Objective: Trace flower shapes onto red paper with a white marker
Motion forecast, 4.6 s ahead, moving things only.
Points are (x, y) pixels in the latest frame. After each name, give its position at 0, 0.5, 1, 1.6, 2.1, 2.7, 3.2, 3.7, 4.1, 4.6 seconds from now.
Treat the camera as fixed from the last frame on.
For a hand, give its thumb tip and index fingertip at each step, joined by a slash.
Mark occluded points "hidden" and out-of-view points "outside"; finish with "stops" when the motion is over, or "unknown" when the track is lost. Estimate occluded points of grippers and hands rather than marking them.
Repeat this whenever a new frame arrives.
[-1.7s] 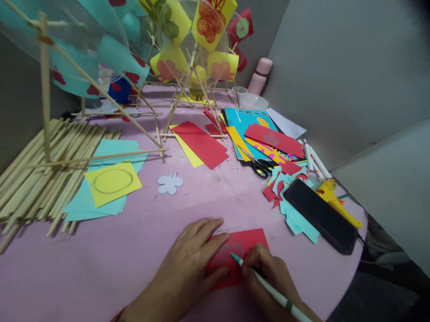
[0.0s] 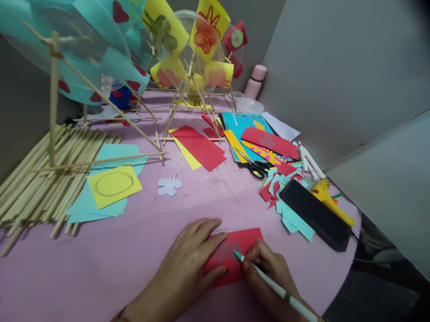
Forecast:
white marker with green tip: (274, 285) (281, 281) (279, 283) (287, 284) (283, 286) (264, 304) (259, 299) (258, 303) (258, 305) (261, 307)
left hand: (220, 264)/(228, 236) (220, 264)/(228, 236) (221, 264)/(228, 236) (222, 264)/(228, 236) (216, 271)/(226, 243) (215, 270)/(224, 242) (215, 271)/(224, 243) (216, 271)/(224, 244) (216, 270)/(224, 243) (216, 273)/(224, 243)
right hand: (244, 264)/(251, 271) (250, 256)/(256, 267) (248, 258)/(255, 269) (253, 258)/(259, 269) (251, 263)/(255, 272) (238, 277)/(242, 287) (237, 275)/(240, 285) (237, 280)/(235, 288) (237, 282)/(237, 293) (237, 287)/(240, 295)

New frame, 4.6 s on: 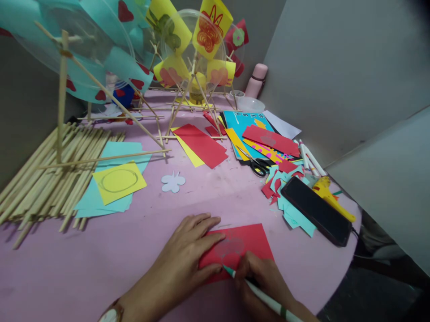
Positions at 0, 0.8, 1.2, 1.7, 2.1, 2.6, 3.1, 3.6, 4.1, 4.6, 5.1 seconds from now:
white marker with green tip: (264, 298) (270, 296) (273, 294) (275, 293) (275, 292) (274, 288) (267, 290) (265, 293) (268, 295) (274, 293) (276, 290)
right hand: (240, 279)/(244, 286) (245, 281)/(248, 284) (244, 276)/(251, 281) (245, 276)/(253, 281) (245, 273)/(253, 280) (244, 267)/(252, 276) (240, 268)/(247, 275) (239, 273)/(245, 279) (244, 279)/(247, 283) (246, 276)/(253, 281) (247, 272)/(254, 279)

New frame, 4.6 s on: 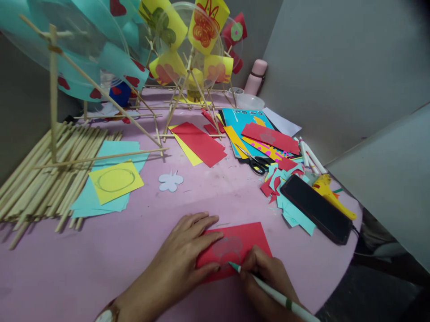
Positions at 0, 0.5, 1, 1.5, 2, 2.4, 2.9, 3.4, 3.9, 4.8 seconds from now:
white marker with green tip: (272, 292) (274, 290) (291, 280) (276, 289) (269, 289) (268, 288) (274, 288) (278, 289) (282, 293) (280, 295)
left hand: (218, 264)/(224, 235) (217, 263)/(228, 243) stops
right hand: (244, 275)/(251, 280) (244, 271)/(252, 279) (251, 261)/(262, 271) (246, 269)/(253, 276) (242, 268)/(248, 275) (242, 268)/(247, 275) (246, 264)/(252, 274) (249, 264)/(256, 276) (252, 270)/(260, 279) (250, 277)/(259, 285)

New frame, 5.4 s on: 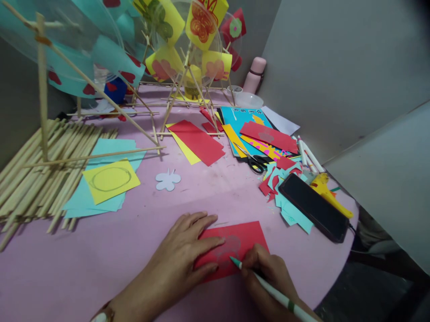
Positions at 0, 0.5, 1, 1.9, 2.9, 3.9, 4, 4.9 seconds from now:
white marker with green tip: (273, 292) (272, 288) (277, 290) (277, 292) (265, 290) (269, 292) stops
right hand: (245, 272)/(251, 280) (243, 267)/(248, 274) (247, 268)/(255, 277) (249, 273)/(256, 281) (241, 266)/(244, 274) (243, 275)/(245, 281) (243, 274)/(249, 281) (244, 269)/(249, 277)

